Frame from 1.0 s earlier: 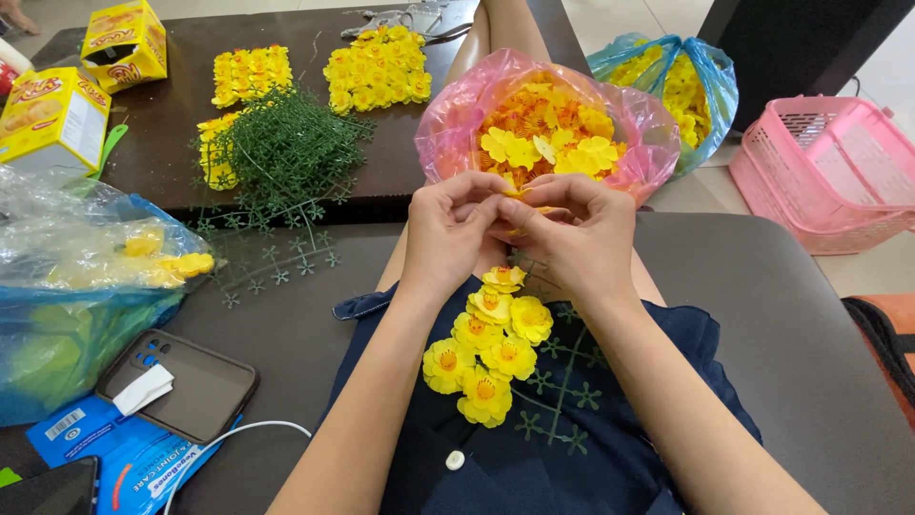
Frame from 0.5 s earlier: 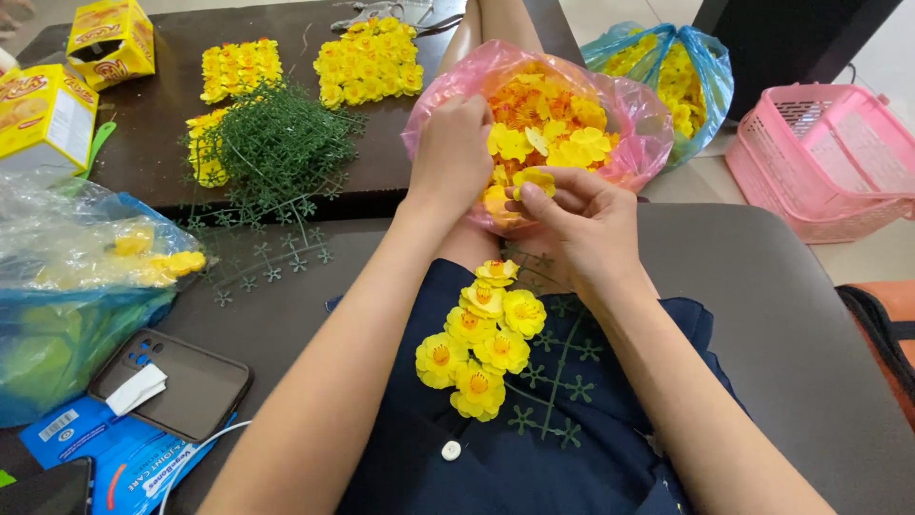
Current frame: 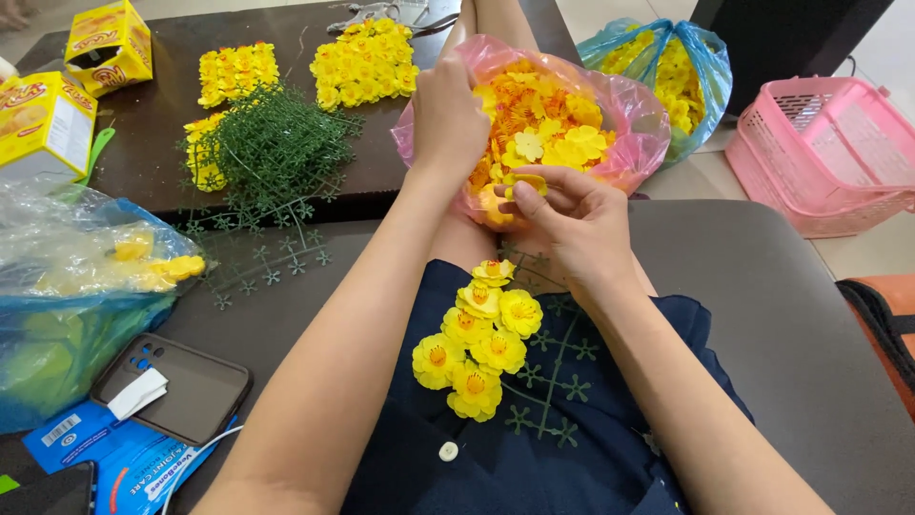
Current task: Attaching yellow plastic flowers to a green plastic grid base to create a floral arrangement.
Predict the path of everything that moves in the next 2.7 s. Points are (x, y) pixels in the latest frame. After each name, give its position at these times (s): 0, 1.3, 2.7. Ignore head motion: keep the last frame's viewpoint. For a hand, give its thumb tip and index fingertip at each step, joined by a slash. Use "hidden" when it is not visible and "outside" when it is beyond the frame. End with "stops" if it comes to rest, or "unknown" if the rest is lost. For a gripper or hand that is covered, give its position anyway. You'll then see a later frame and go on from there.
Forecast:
yellow plastic flower petal piece: (528, 185) (545, 173) (566, 170)
yellow plastic flower petal piece: hidden (500, 210) (514, 172)
left hand: (466, 105)/(475, 103) (520, 170)/(494, 163) (527, 191)/(516, 184)
right hand: (516, 188)/(512, 172) (505, 210)/(538, 153) (529, 182)/(559, 156)

